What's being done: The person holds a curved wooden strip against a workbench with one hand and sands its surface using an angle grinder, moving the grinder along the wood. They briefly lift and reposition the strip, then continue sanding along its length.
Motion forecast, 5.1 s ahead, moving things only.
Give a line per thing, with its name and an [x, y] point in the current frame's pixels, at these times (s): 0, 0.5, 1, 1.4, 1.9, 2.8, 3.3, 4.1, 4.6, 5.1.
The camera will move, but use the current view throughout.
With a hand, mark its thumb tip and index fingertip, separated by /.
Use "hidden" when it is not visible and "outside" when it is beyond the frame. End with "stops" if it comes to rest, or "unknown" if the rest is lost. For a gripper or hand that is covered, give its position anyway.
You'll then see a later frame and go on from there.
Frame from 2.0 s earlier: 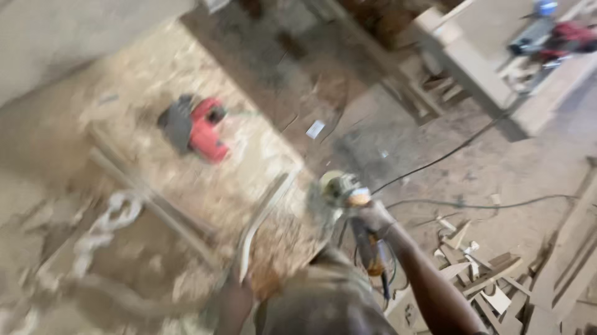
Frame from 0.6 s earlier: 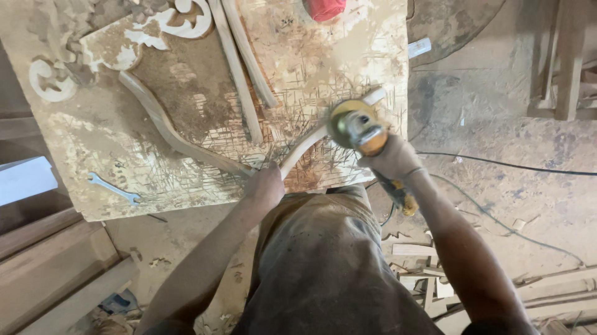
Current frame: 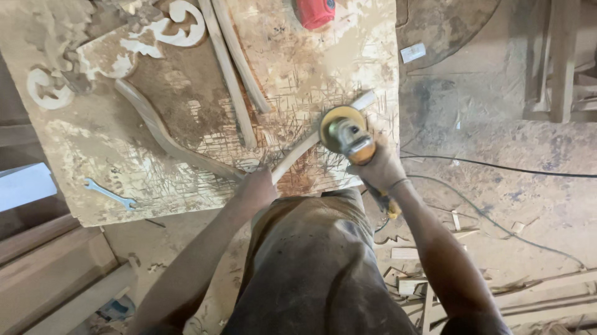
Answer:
orange angle grinder: [362, 156] [402, 135] [404, 133] [422, 156] [350, 170] [362, 159] [353, 160] [402, 146] [353, 163] [359, 154]
curved wooden strip: [312, 140] [317, 132] [315, 133] [318, 128] [314, 129] [314, 130] [312, 130] [314, 135] [311, 137] [316, 136]
left hand: [272, 187]/[265, 173] [271, 184]/[262, 165] [273, 186]/[263, 169] [285, 187]/[273, 169] [286, 191]/[275, 184] [288, 186]/[277, 175] [287, 181]/[276, 167] [284, 181]/[272, 168] [277, 181]/[272, 171] [276, 180]/[271, 171]
right hand: [351, 168]/[361, 153] [384, 142]/[395, 135] [385, 139]/[397, 129] [407, 158]/[411, 151] [337, 182]/[349, 166] [351, 173]/[361, 159] [339, 171]/[347, 157] [387, 152]/[394, 144] [339, 176]/[348, 173] [346, 166]/[358, 150]

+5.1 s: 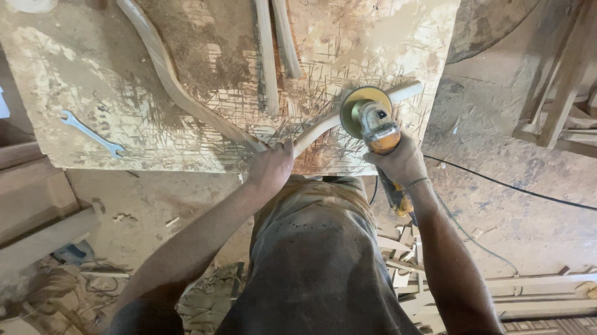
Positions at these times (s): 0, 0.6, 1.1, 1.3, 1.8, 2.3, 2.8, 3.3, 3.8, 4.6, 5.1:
orange angle grinder: [383, 147] [434, 139] [416, 144] [458, 143] [449, 190] [444, 194] [445, 202] [443, 202] [416, 173] [385, 152] [430, 137]
curved wooden strip: [340, 117] [341, 111] [339, 106] [342, 105] [343, 107] [349, 105] [349, 107] [349, 108] [341, 114] [335, 120] [341, 113]
left hand: [286, 156]/[283, 145] [282, 157]/[283, 137] [275, 151]/[280, 129] [285, 164]/[281, 130] [291, 159]/[282, 143] [308, 136]/[299, 124] [318, 131]/[305, 117] [305, 145]/[293, 131] [278, 159]/[281, 141] [277, 151]/[278, 135] [279, 145]/[278, 137]
right hand: [367, 157]/[382, 142] [414, 142]/[426, 133] [397, 150]/[412, 143] [439, 143]/[452, 140] [445, 185]/[447, 174] [437, 190]/[439, 182] [439, 198]/[441, 190] [435, 198]/[439, 188] [399, 174]/[405, 166] [369, 157]/[385, 144] [411, 136]/[421, 127]

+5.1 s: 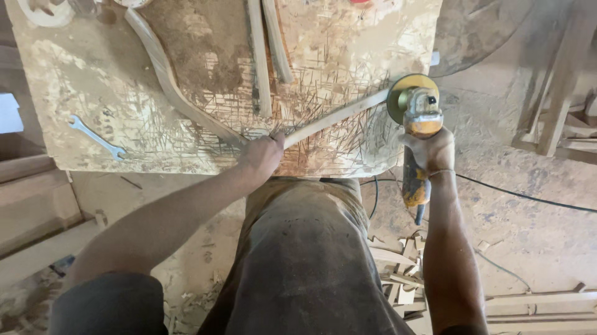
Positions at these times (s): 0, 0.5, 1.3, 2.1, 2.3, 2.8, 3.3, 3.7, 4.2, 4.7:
orange angle grinder: [421, 138] [372, 157] [368, 160] [423, 136] [419, 142] [399, 150] [462, 179] [469, 209] [467, 210] [462, 206]
left hand: [274, 148]/[273, 140] [264, 150]/[263, 144] [264, 150]/[266, 141] [263, 144]/[264, 138] [265, 149]/[268, 138] [261, 148]/[262, 141] [301, 153]/[285, 136] [314, 140]/[297, 120] [300, 150]/[292, 139] [303, 143]/[296, 129]
right hand: [402, 136]/[412, 128] [357, 162]/[372, 149] [350, 164]/[362, 154] [404, 138]/[423, 133] [400, 139]/[414, 132] [382, 151]/[399, 146] [454, 171]/[460, 165] [468, 205]/[471, 200] [464, 205]/[469, 198] [457, 201]/[462, 195]

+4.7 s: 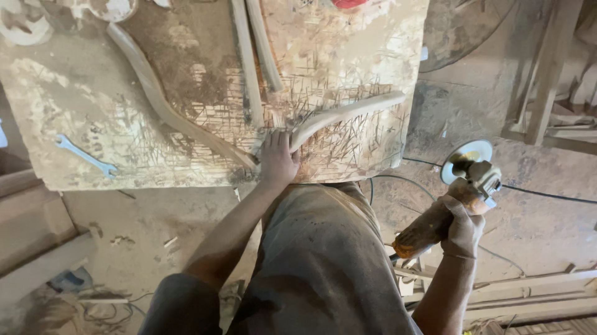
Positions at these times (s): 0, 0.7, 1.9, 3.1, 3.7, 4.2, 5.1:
orange angle grinder: [454, 205] [384, 173] [450, 141] [461, 218] [483, 221] [523, 152] [481, 201]
curved wooden strip: [333, 114] [333, 140] [348, 132] [270, 68] [279, 28] [289, 27] [289, 27]
curved wooden strip: [167, 113] [167, 113] [167, 113] [167, 113] [167, 113] [167, 103] [326, 98]
left hand: [296, 149]/[288, 136] [303, 148]/[297, 144] [302, 150]/[295, 140] [305, 111]/[302, 125] [320, 66]/[314, 67] [231, 128]/[206, 139] [288, 169]/[277, 152]
right hand: [449, 200]/[453, 193] [368, 184]/[376, 170] [433, 136]/[437, 134] [463, 215]/[457, 207] [491, 211]/[484, 204] [505, 135]/[496, 132] [489, 195]/[485, 182]

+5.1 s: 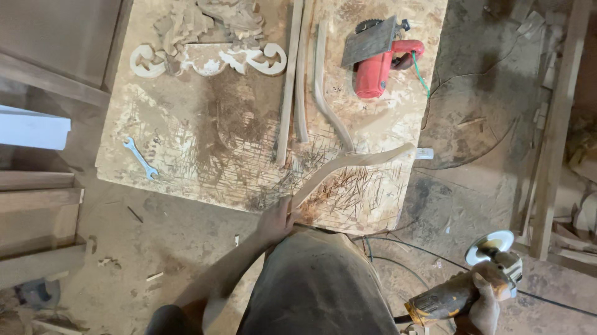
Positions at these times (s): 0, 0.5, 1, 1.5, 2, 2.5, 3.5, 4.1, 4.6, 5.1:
orange angle grinder: [471, 286] [455, 309] [385, 251] [349, 238] [372, 231] [422, 236] [355, 241] [373, 236] [411, 243] [381, 236]
curved wooden strip: [340, 162] [359, 197] [344, 202] [349, 202] [341, 203] [345, 202] [332, 206] [332, 201] [341, 198] [330, 200]
left hand: [296, 213]/[290, 197] [318, 218]/[312, 205] [280, 218]/[286, 205] [279, 212]/[281, 205] [275, 213]/[285, 198] [279, 211]/[282, 203] [272, 206]/[273, 200] [267, 204]/[273, 195] [272, 203]/[276, 194] [261, 204]/[271, 190]
right hand: [478, 279]/[476, 268] [459, 305]/[458, 299] [368, 248]/[378, 242] [334, 244]/[340, 237] [357, 231]/[377, 230] [405, 232]/[423, 234] [339, 242]/[355, 236] [358, 237]/[380, 238] [394, 236]/[406, 237] [367, 240]/[385, 239]

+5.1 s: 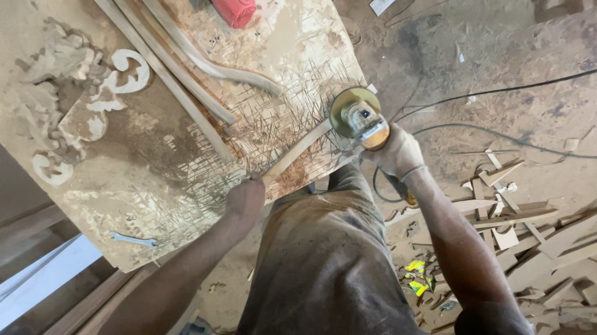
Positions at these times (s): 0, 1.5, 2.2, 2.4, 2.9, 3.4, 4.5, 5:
orange angle grinder: [375, 139] [420, 116] [412, 124] [415, 124] [377, 146] [405, 134] [343, 164] [391, 131]
curved wooden strip: [310, 138] [307, 137] [308, 139] [308, 139] [307, 140] [309, 140] [303, 150] [312, 138]
right hand: [364, 154]/[382, 136] [401, 120]/[406, 112] [393, 130]/[404, 122] [397, 129]/[403, 124] [366, 158]/[381, 144] [386, 140]/[394, 133] [329, 178]/[340, 161] [372, 139]/[396, 127]

